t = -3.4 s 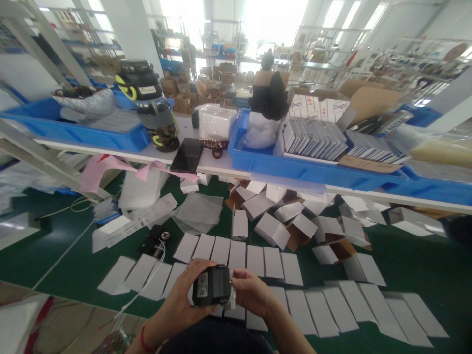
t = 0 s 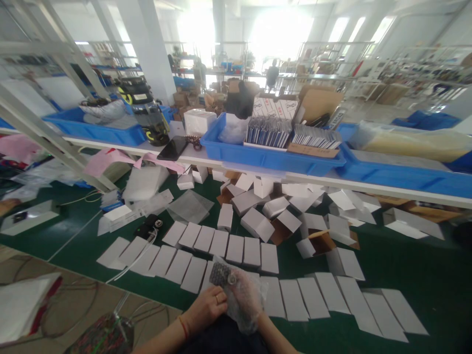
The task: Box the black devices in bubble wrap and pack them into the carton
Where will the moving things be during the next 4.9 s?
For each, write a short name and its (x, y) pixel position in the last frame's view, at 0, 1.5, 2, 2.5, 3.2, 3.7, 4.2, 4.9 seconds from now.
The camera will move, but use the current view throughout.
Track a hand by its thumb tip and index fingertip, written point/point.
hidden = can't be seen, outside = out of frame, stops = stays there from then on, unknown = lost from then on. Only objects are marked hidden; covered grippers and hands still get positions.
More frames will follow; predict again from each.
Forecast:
black device with metal valve: hidden (224, 283) (226, 280) (236, 256) (270, 281) (269, 280) (262, 288) (262, 287)
bubble wrap bag: (237, 291) (231, 285) (240, 267) (239, 251) (270, 275) (269, 276) (262, 284) (262, 283)
small white cardboard box: (226, 217) (226, 217) (226, 217) (226, 217) (227, 215) (232, 247) stops
left hand: (224, 303)/(222, 310) (221, 293)/(227, 276) (237, 273)/(233, 270) (236, 245)/(233, 244) (231, 221)/(223, 216) (222, 257)/(225, 239) (233, 262)/(237, 262) (235, 260)/(236, 263)

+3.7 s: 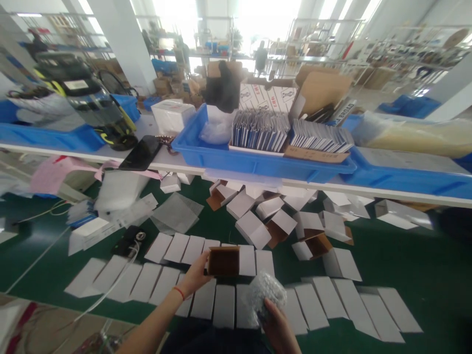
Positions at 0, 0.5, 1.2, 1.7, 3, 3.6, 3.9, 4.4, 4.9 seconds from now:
black device with metal valve: (265, 299) (259, 310) (259, 309) (223, 269) (226, 260) (223, 262) (223, 262) hidden hidden
bubble wrap bag: (265, 296) (259, 307) (259, 307) (222, 269) (225, 258) (222, 261) hidden hidden hidden
left hand: (213, 274)/(216, 252) (225, 281)/(230, 280) (228, 278)/(229, 280) (208, 263)/(208, 270) (222, 269)/(231, 261) (203, 272)/(204, 264) (215, 275)/(222, 263) (210, 274)/(219, 275) (222, 277)/(227, 249)
right hand: (266, 300)/(263, 292) (262, 309)/(259, 295) (260, 310)/(257, 298) (232, 274)/(227, 259) (225, 273)/(224, 265) (245, 254)/(243, 245) (232, 254)/(229, 251) (231, 284)/(223, 263) (229, 277)/(226, 249)

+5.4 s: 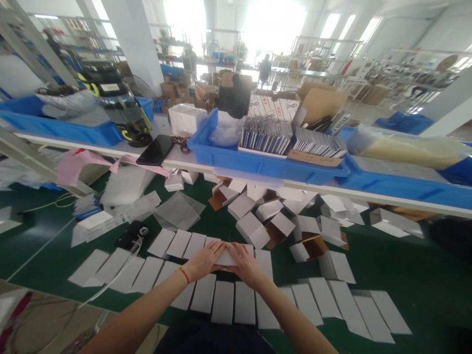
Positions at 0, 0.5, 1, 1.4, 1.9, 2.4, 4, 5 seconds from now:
small white cardboard box: (226, 256) (226, 254) (235, 249) (285, 256) (277, 269) stops
small white cardboard box: (299, 252) (299, 252) (299, 252) (299, 252) (301, 253) hidden (227, 253) (227, 253)
black device with metal valve: (137, 230) (137, 230) (137, 230) (137, 230) (137, 230) (137, 230) (137, 222) (173, 305)
left hand: (224, 267)/(229, 245) (222, 267)/(226, 243) (216, 267)/(218, 245) (207, 281)/(210, 271) (205, 285)/(211, 280) (179, 277)/(184, 272) (141, 219)/(139, 208) (166, 336)/(170, 278)
right hand: (228, 267)/(226, 244) (229, 270)/(228, 245) (236, 259)/(243, 242) (281, 254)/(294, 255) (307, 256)/(308, 255) unknown

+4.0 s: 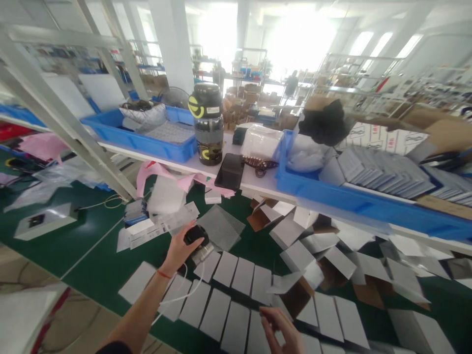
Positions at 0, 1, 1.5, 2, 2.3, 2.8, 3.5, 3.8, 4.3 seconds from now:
black device with metal valve: (198, 240) outside outside outside outside outside outside outside outside
left hand: (201, 237)/(196, 223) outside outside/(304, 349) outside/(280, 328) outside outside outside outside outside/(273, 324)

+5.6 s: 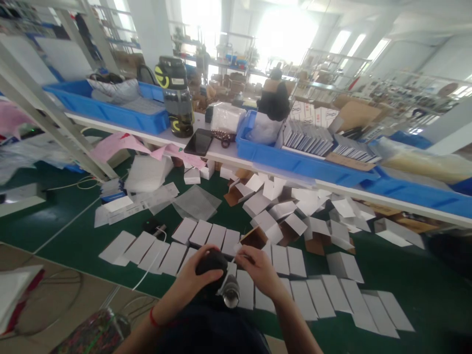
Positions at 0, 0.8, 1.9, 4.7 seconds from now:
black device with metal valve: (215, 271) (198, 258) (201, 246) (221, 255)
left hand: (220, 267)/(217, 250) (203, 251)/(196, 238) (206, 245)/(198, 233) unknown
right hand: (233, 259)/(237, 272) (206, 286)/(210, 300) (215, 285)/(217, 300) (223, 265)/(230, 261)

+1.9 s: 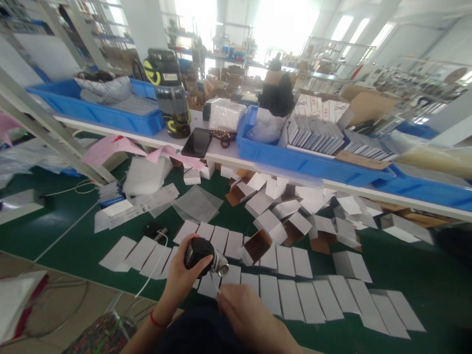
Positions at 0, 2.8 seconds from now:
black device with metal valve: (203, 256) (224, 261)
right hand: (219, 298)/(222, 314) (227, 273)/(234, 266)

